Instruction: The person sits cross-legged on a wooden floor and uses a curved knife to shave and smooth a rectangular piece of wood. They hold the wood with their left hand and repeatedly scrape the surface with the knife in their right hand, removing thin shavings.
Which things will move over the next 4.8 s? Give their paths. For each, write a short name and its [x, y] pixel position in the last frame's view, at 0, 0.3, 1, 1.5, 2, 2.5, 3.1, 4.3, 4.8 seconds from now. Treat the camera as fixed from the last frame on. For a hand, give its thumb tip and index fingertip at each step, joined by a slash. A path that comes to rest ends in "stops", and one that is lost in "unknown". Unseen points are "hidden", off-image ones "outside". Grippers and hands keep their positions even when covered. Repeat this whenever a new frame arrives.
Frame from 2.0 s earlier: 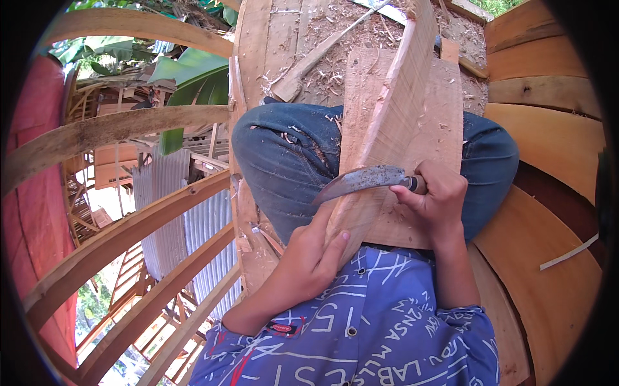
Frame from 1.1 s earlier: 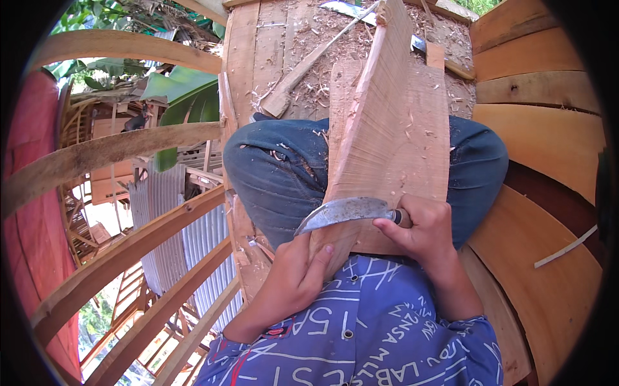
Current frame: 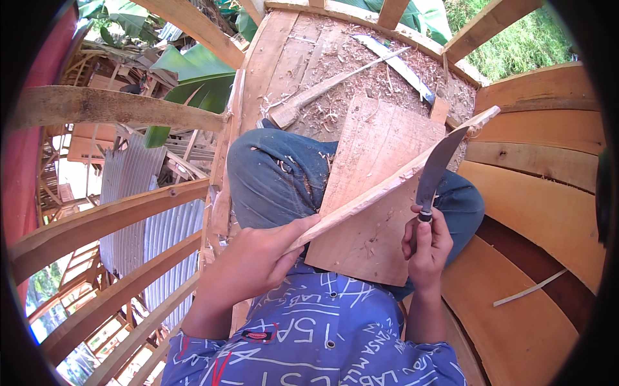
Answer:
curved knife: [434, 172] [449, 184] [353, 220] [408, 193] [421, 184] [346, 245] [382, 206] [368, 220] [398, 205]
long wooden plank with knot: [387, 185] [395, 183] [393, 181] [387, 180] [391, 176] [394, 175] [394, 170] [396, 177] [396, 175]
left hand: [298, 251]/[315, 218] [297, 253]/[315, 220] [296, 250]/[313, 219] [296, 250]/[310, 217] [297, 254]/[308, 225] [298, 259]/[312, 228] [298, 260]/[311, 231] [307, 268]/[321, 230] [308, 266]/[322, 226]
right hand: [414, 223]/[406, 212] [419, 234]/[408, 225] [390, 248]/[381, 239] [416, 238]/[404, 230] [435, 226]/[425, 214] [397, 260]/[389, 246] [411, 243]/[403, 227] [407, 244]/[417, 228] [425, 238]/[434, 227]

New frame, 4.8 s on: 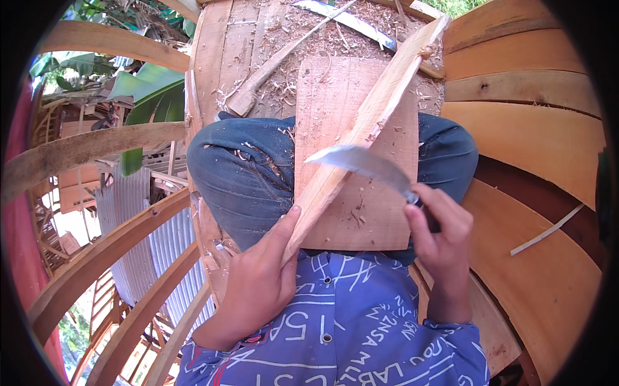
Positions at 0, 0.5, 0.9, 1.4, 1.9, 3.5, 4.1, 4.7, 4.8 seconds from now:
curved knife: [372, 166] [351, 177] [388, 154] [378, 157] [371, 183] [467, 114] [376, 177] [316, 206] [317, 214]
long wooden plank with knot: [362, 133] [361, 126] [362, 131] [362, 133] [355, 144] [364, 130] [330, 130] [339, 140] [340, 140]
left hand: [292, 255]/[293, 210] [296, 250]/[304, 198] [297, 252]/[308, 200] [300, 246]/[313, 198] [300, 249]/[310, 205] [317, 231]/[316, 211] [290, 231]/[282, 217] [307, 258]/[303, 230] [307, 259]/[304, 238]
right hand: [413, 196]/[420, 181] [388, 209]/[398, 194] [413, 184]/[428, 184] [398, 183]/[432, 198] [383, 197]/[423, 204] [415, 150]/[402, 128] [354, 182]/[378, 200] [332, 220]/[360, 216] [329, 229]/[357, 221]

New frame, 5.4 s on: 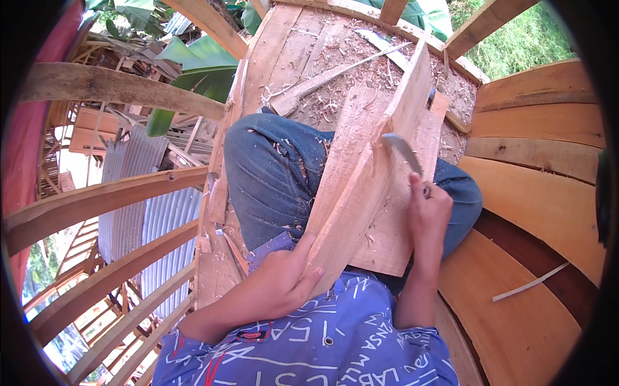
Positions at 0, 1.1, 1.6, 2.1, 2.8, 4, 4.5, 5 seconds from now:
curved knife: [408, 154] [356, 209] [464, 159] [404, 143] [344, 192] [360, 162] [327, 186] [329, 185]
long wooden plank with knot: [372, 174] [385, 160] [377, 163] [367, 163] [363, 155] [354, 153] [357, 149] [362, 150]
left hand: [321, 268]/[310, 241] [312, 266]/[308, 239] [305, 273]/[302, 248] [302, 270]/[298, 248] [307, 264]/[298, 241] [289, 248]/[288, 220] stops
right hand: [399, 182]/[415, 205] [374, 216]/[407, 229] [453, 171]/[459, 200] [403, 163]/[424, 189] [351, 195]/[390, 204] [375, 220]/[364, 215] [369, 220]/[360, 207] [370, 216]/[361, 202]

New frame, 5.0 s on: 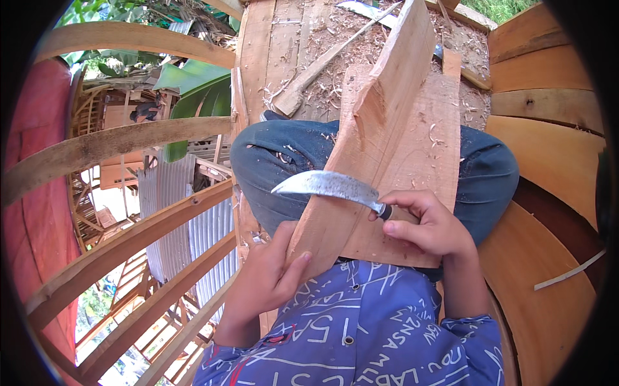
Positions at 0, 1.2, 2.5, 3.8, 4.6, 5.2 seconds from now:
curved knife: [340, 186] [381, 134] [458, 135] [492, 88] [455, 65] [342, 155]
long wooden plank with knot: [368, 140] [366, 147] [360, 150] [370, 149] [366, 154] [351, 130]
left hand: [307, 256]/[303, 228] [302, 257]/[298, 229] [259, 259]/[257, 246] [275, 251]/[270, 245] [288, 245]/[278, 234] [283, 228]/[270, 221]
right hand: [389, 212]/[379, 196] [409, 190]/[397, 187] [446, 176]/[442, 171] [486, 97]/[474, 104] [416, 99]/[442, 72] [347, 169]/[382, 168]

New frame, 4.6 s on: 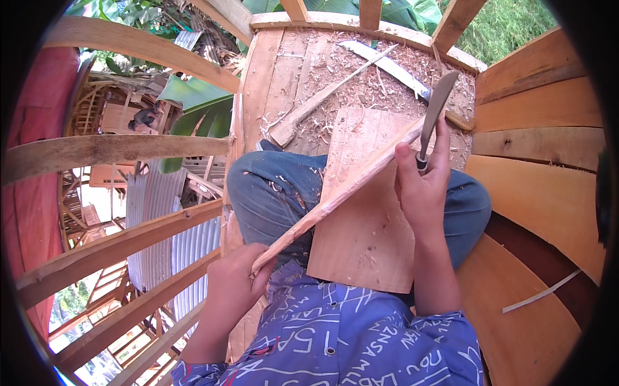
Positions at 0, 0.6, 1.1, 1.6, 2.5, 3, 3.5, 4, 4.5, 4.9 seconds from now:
curved knife: [433, 114] [327, 189] [335, 172] [453, 105] [345, 129] [318, 172] [419, 63] [333, 138] [408, 96] [403, 149]
long wooden plank with knot: [348, 190] [338, 167] [332, 163] [333, 168] [319, 161] [323, 158] [330, 164] [314, 163] [320, 157] [305, 157]
left hand: [273, 265]/[265, 254] [270, 250]/[259, 242] [274, 249]/[259, 244] [275, 251]/[260, 247] [275, 249]/[264, 237] [274, 251]/[264, 240] [281, 259]/[269, 254] [281, 257]/[268, 252] [283, 260]/[273, 256] [253, 270]/[249, 235]
right hand: [394, 145]/[423, 119] [331, 202]/[362, 202] [339, 183]/[375, 188] [432, 128]/[433, 162] [374, 121]/[396, 140] [331, 182]/[365, 183] [412, 80]/[418, 112] [336, 150]/[373, 149] [412, 106]/[422, 138] [396, 161]/[414, 184]

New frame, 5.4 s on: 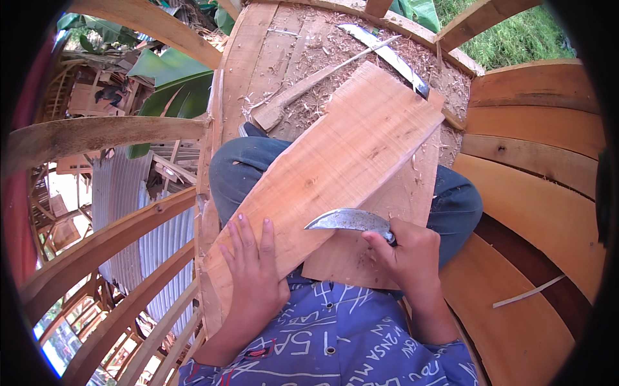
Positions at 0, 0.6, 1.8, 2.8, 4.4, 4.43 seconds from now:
curved knife: [356, 220] [381, 190] [501, 162] [464, 154] [489, 102] [496, 107]
long wooden plank with knot: [319, 174] [319, 178] [332, 175] [329, 153] [323, 140] [325, 140]
left hand: [273, 274]/[265, 220] [284, 265]/[274, 211] [273, 266]/[266, 208] [268, 272]/[256, 208] [260, 270]/[252, 203] [260, 269]/[251, 202]
right hand: [361, 233]/[394, 243] [387, 202]/[419, 218] [489, 175]/[488, 203] [457, 171]/[463, 192] [469, 117]/[457, 148] [477, 119]/[463, 148]

